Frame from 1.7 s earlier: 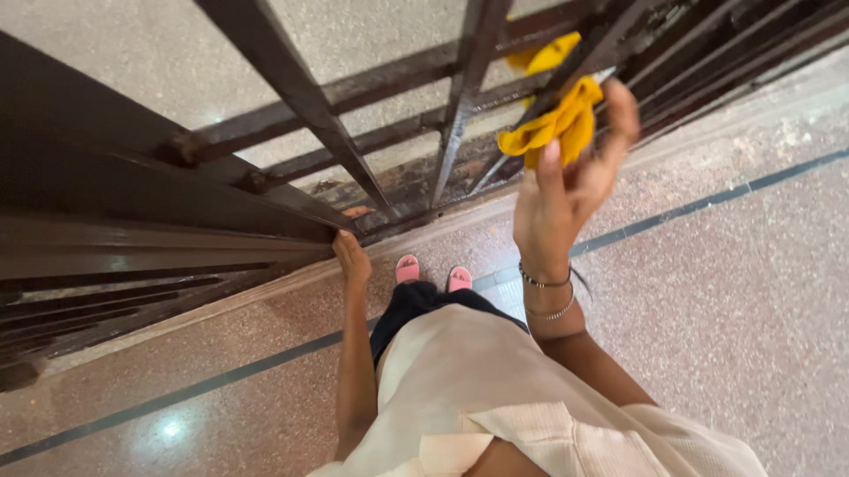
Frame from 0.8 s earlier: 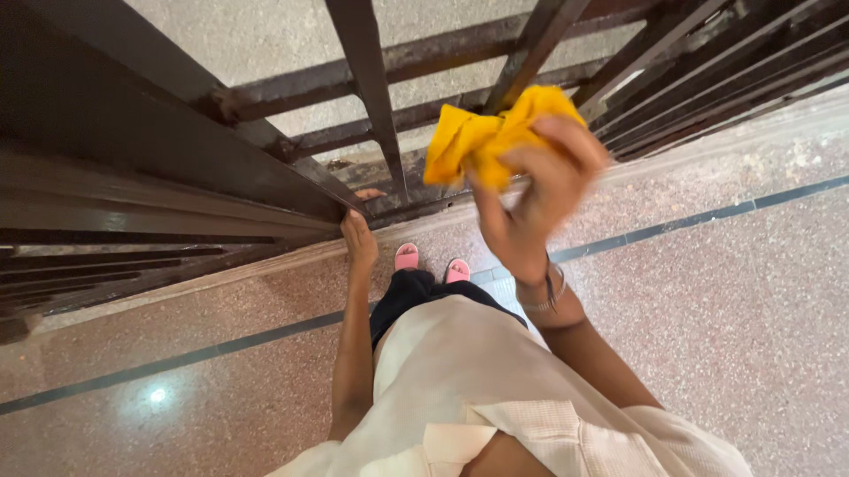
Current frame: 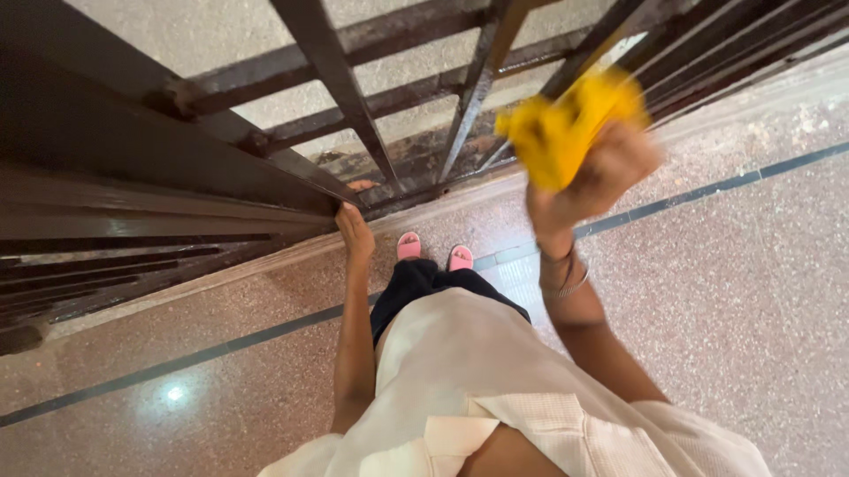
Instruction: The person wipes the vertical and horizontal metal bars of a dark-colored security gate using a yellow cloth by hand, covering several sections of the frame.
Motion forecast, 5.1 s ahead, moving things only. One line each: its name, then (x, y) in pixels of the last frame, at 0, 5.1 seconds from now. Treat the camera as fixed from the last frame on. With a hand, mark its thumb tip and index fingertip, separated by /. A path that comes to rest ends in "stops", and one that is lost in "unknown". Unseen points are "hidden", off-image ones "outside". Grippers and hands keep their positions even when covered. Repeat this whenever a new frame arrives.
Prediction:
yellow cloth: (570, 123) (588, 112)
right hand: (521, 139)/(575, 141) (578, 137)/(583, 107)

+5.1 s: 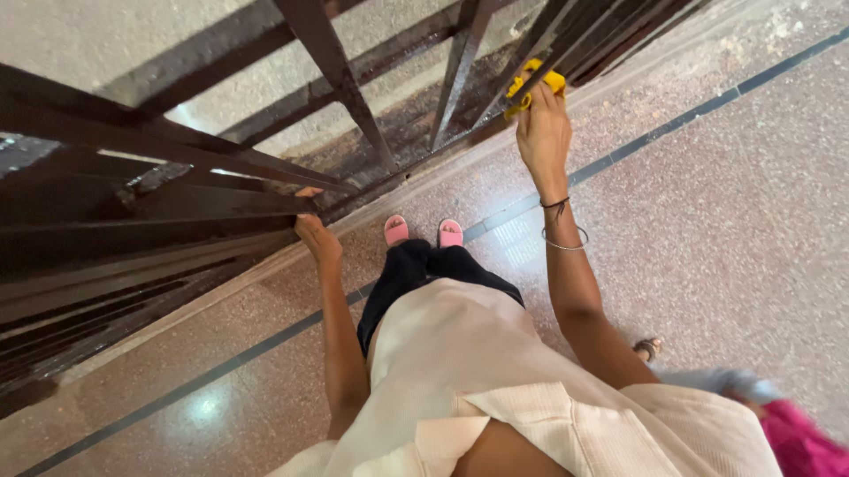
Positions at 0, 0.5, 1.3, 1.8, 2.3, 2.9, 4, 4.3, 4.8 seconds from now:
yellow cloth: (533, 83) (492, 116) (442, 163) (379, 158) (389, 197) (342, 210) (333, 203) (349, 184) (358, 205)
right hand: (528, 110)/(527, 78) (502, 129)/(493, 91) (453, 169)/(454, 147) (406, 171)/(401, 150) (392, 198)/(389, 187) (354, 220)/(344, 201) (360, 244)/(339, 232) (347, 188)/(340, 177) (364, 220)/(347, 212)

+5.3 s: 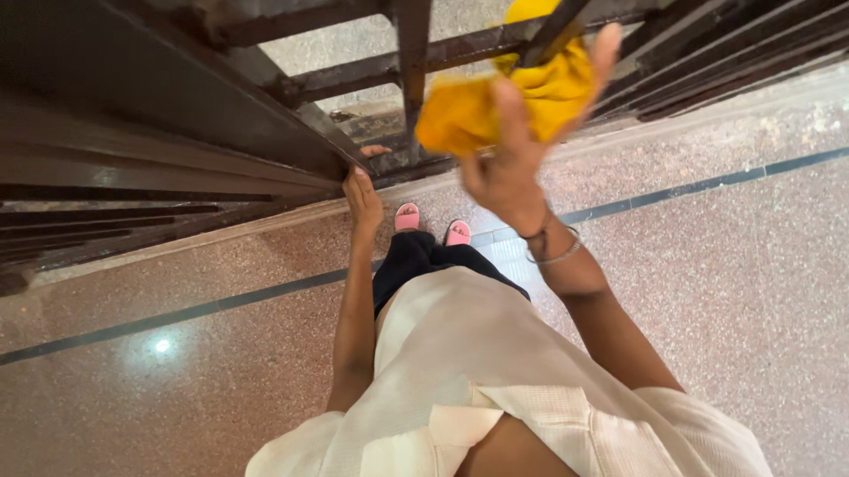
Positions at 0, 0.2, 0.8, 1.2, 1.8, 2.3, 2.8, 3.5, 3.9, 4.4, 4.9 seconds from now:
yellow cloth: (511, 95) (463, 114) (563, 156) (605, 170) (443, 131) (583, 73) (410, 127) (555, 84) (427, 136) (556, 112) (542, 151)
right hand: (463, 131)/(507, 94) (441, 139)/(449, 114) (569, 162)/(561, 154) (611, 174)/(608, 159) (430, 186)/(440, 186) (558, 118)/(571, 96) (388, 192)/(397, 169) (543, 141)/(544, 137) (455, 179)/(441, 171) (534, 143)/(564, 119) (529, 174)/(537, 163)

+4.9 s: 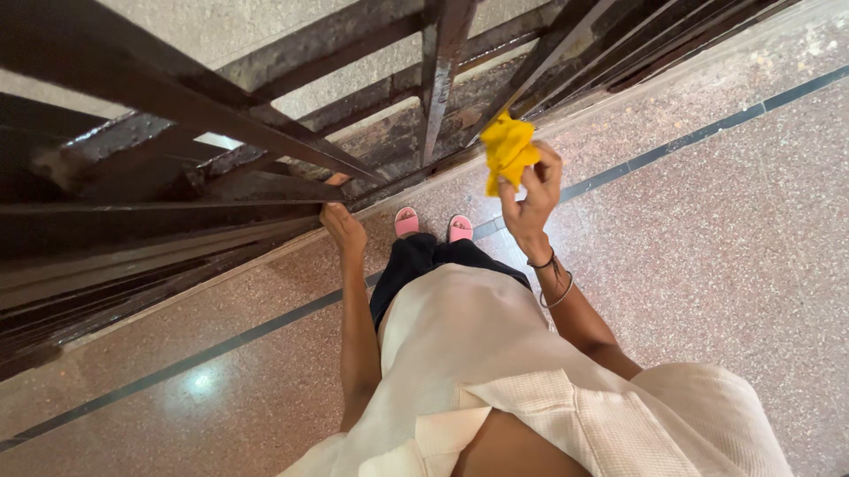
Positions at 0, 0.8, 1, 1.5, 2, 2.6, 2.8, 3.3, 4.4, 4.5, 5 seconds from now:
yellow cloth: (508, 151) (488, 119) (473, 164) (434, 180) (421, 128) (404, 114) (413, 123) (436, 164) (381, 145) (392, 159) (339, 164)
left hand: (330, 196)/(347, 177) (326, 192)/(344, 171) (327, 189)/(344, 170) (319, 195)/(340, 175) (316, 192)/(336, 172) (321, 192)/(340, 173) (321, 192)/(340, 171) (319, 193)/(336, 172) (322, 192)/(336, 170) (322, 188)/(337, 165) (325, 184)/(328, 160)
right hand: (499, 176)/(504, 164) (480, 144)/(483, 121) (472, 186)/(465, 164) (451, 180)/(439, 148) (420, 176)/(423, 130) (421, 156)/(415, 111) (426, 163)/(423, 148) (430, 198)/(431, 193) (386, 178)/(378, 165) (392, 184)/(384, 170) (342, 195)/(328, 172)

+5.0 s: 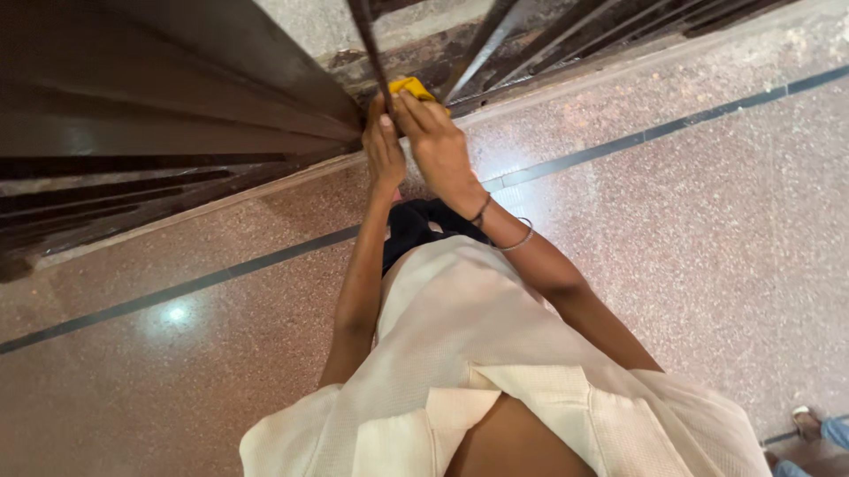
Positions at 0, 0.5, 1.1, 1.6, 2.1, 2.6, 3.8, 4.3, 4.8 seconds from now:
yellow cloth: (410, 90) (443, 117) (558, 72) (554, 62) (553, 61) (606, 50) (637, 14) outside outside
left hand: (384, 114)/(386, 89) (381, 113)/(388, 78) (380, 121)/(390, 88) (379, 120)/(387, 89) (377, 122)/(388, 91) (379, 124)/(388, 94) (374, 132)/(384, 103) stops
right hand: (407, 127)/(397, 98) (451, 149)/(437, 127) (535, 107)/(556, 67) (534, 98)/(553, 53) (537, 86)/(539, 62) (593, 74)/(606, 42) (656, 32)/(644, 40) outside outside

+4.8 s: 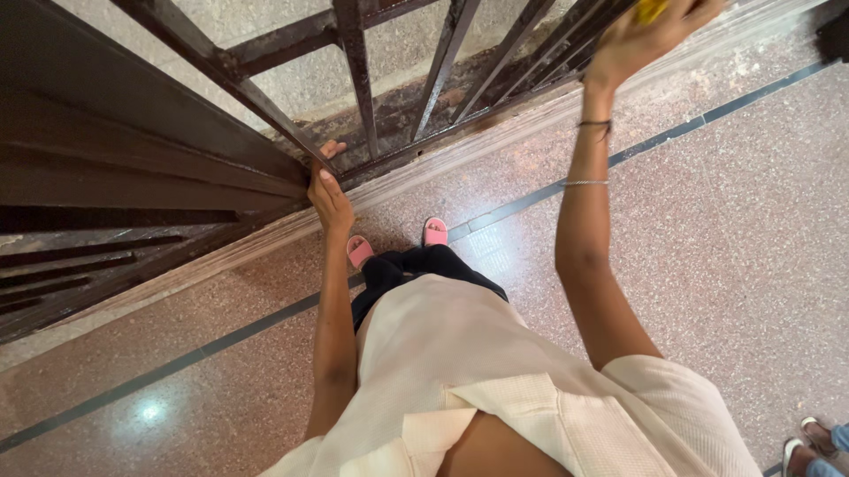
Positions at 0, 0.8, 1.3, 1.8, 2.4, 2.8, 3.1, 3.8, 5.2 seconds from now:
yellow cloth: (650, 9) (634, 32) (624, 46) outside outside outside outside (499, 81) (348, 131)
left hand: (321, 169)/(334, 143) (321, 171)/(335, 145) (320, 171)/(333, 147) (319, 176)/(332, 154) (318, 180)/(333, 156) (328, 182)/(343, 161) (330, 178)/(345, 159) (329, 179)/(345, 159) (362, 184)/(356, 157)

